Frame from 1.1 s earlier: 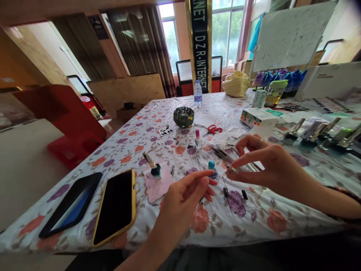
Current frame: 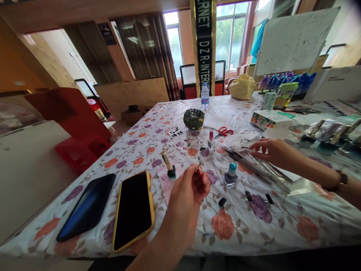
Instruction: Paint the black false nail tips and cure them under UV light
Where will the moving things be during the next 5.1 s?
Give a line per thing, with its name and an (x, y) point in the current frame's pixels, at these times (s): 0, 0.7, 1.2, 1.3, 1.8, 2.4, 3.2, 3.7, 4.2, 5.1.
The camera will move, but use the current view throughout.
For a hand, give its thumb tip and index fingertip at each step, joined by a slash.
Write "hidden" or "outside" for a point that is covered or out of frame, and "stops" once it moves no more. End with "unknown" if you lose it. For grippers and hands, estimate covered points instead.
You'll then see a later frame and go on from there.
thin silver nail art brush: hidden hidden hidden hidden (263, 138) (274, 137) (307, 133) (302, 155) (260, 181) (261, 177)
left hand: (198, 166)/(200, 173) (200, 166)/(201, 172) (200, 167)/(202, 174) (201, 167)/(202, 174) (202, 168)/(204, 175) (199, 166)/(203, 173) (202, 168)/(206, 173) (199, 168)/(200, 176) (200, 169)/(200, 178) (202, 170)/(205, 179)
right hand: (252, 153)/(251, 153) (246, 155)/(249, 156) (252, 148)/(252, 146) (253, 148)/(253, 144) (268, 139)/(272, 140) (274, 140)/(278, 136) (283, 152)/(285, 150) (277, 169)/(274, 165) (251, 194)/(247, 190) (252, 189)/(250, 186)

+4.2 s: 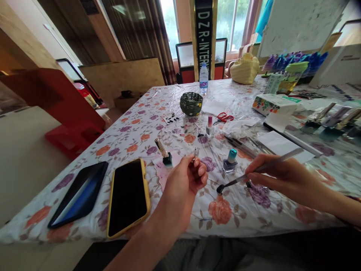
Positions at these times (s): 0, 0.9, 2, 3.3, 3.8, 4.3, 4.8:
false nail tip on small metal holder: (196, 154) (197, 154) (239, 154) (231, 160) (232, 162) stops
thin silver nail art brush: (262, 168) (264, 164) (350, 120) (300, 142) (293, 144) (290, 144) (289, 144)
left hand: (197, 156)/(197, 165) (198, 157)/(202, 167) (235, 152)/(249, 166) (222, 156)/(239, 163) (224, 156)/(234, 162) (224, 157)/(234, 164) (224, 158)/(233, 166)
right hand: (251, 182)/(247, 177) (254, 176)/(251, 173) (344, 116)/(333, 125) (264, 151)/(269, 150) (259, 151)/(266, 151) (254, 151)/(260, 151) (256, 153)/(261, 153)

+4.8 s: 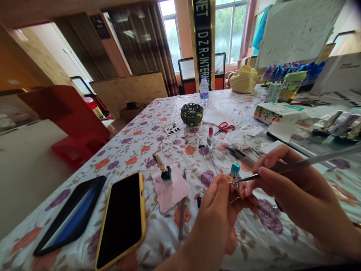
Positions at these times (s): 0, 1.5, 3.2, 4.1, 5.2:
false nail tip on small metal holder: (235, 183) (190, 155) (192, 157) hidden hidden
thin silver nail art brush: (299, 164) (272, 174) outside (252, 131) (231, 163)
dark teal gel polish bottle: hidden hidden (349, 140) (213, 174) (201, 190)
gold gel polish brush cap: hidden hidden (359, 122) (218, 143) (204, 182)
left hand: (226, 176)/(237, 186) (191, 160)/(194, 163) (197, 162)/(201, 168) (187, 157)/(192, 161) (191, 158)/(195, 161)
right hand: (261, 173)/(268, 173) (244, 167)/(237, 165) outside (215, 115)/(237, 116) (182, 154)/(211, 141)

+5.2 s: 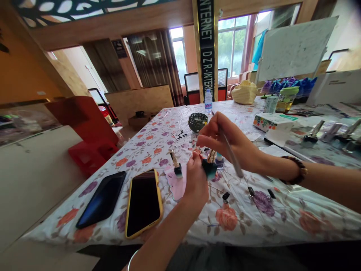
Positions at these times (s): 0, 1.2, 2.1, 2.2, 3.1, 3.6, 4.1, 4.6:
thin silver nail art brush: (227, 145) (255, 161) (255, 147) (255, 147) (252, 150) (243, 152) (242, 155) (242, 156)
dark teal gel polish bottle: (209, 169) (227, 158) (238, 168) (238, 168) (237, 169) (234, 172) (231, 172) (227, 173)
gold gel polish brush cap: (212, 156) (229, 143) (238, 155) (238, 155) (238, 157) (233, 160) (230, 162) (227, 163)
left hand: (200, 152)/(204, 154) (200, 157)/(206, 158) (219, 161)/(222, 165) (222, 163)/(223, 166) (218, 159)/(222, 162) (217, 157)/(221, 159) (218, 164)/(219, 164) (217, 163)/(218, 165)
right hand: (200, 140)/(216, 133) (230, 163)/(242, 150) (236, 148)/(243, 143) (238, 147)/(243, 145) (237, 150)/(242, 146) (227, 152)/(232, 145) (224, 156)/(230, 146) (227, 154)/(230, 150)

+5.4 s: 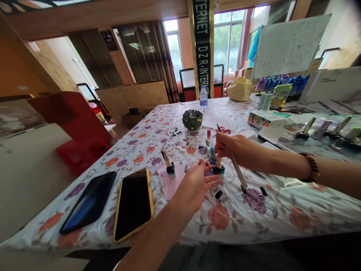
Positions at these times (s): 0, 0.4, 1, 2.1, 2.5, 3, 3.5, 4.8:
thin silver nail art brush: (233, 158) (233, 158) (241, 141) (254, 155) (255, 155) (259, 154) (254, 156) (257, 155)
gold gel polish brush cap: (219, 160) (219, 160) (219, 154) (219, 148) stops
left hand: (208, 163)/(207, 164) (208, 162)/(207, 162) (208, 150)/(210, 152) (203, 145)/(208, 150) stops
right hand: (218, 153)/(221, 151) (220, 151)/(221, 150) (222, 139)/(228, 136) (235, 156)/(235, 164) (237, 155)/(236, 163) (242, 152)/(241, 162) (236, 155)/(234, 163) (241, 154)/(239, 162)

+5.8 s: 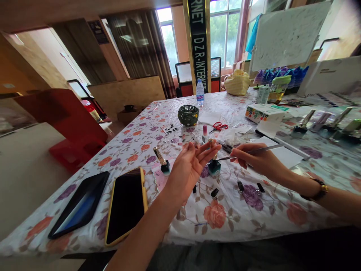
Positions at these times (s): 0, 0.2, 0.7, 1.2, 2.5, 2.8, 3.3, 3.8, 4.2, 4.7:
false nail tip on small metal holder: hidden hidden hidden hidden (211, 151) (214, 153) (216, 157) stops
thin silver nail art brush: (251, 152) (252, 150) (250, 149) (257, 147) (269, 127) (261, 133) (258, 135) stops
left hand: (197, 142)/(202, 146) (196, 142)/(201, 146) (195, 142)/(200, 147) (195, 142)/(199, 147) (210, 148)/(215, 156) (212, 150)/(224, 156) (213, 151)/(228, 155) (215, 152)/(228, 157) stops
right hand: (233, 152)/(232, 160) (231, 151)/(231, 159) (232, 150)/(231, 159) (241, 144)/(238, 153) (257, 125)/(254, 133) (245, 139)/(249, 141) (243, 139)/(245, 142) (242, 139)/(244, 143) stops

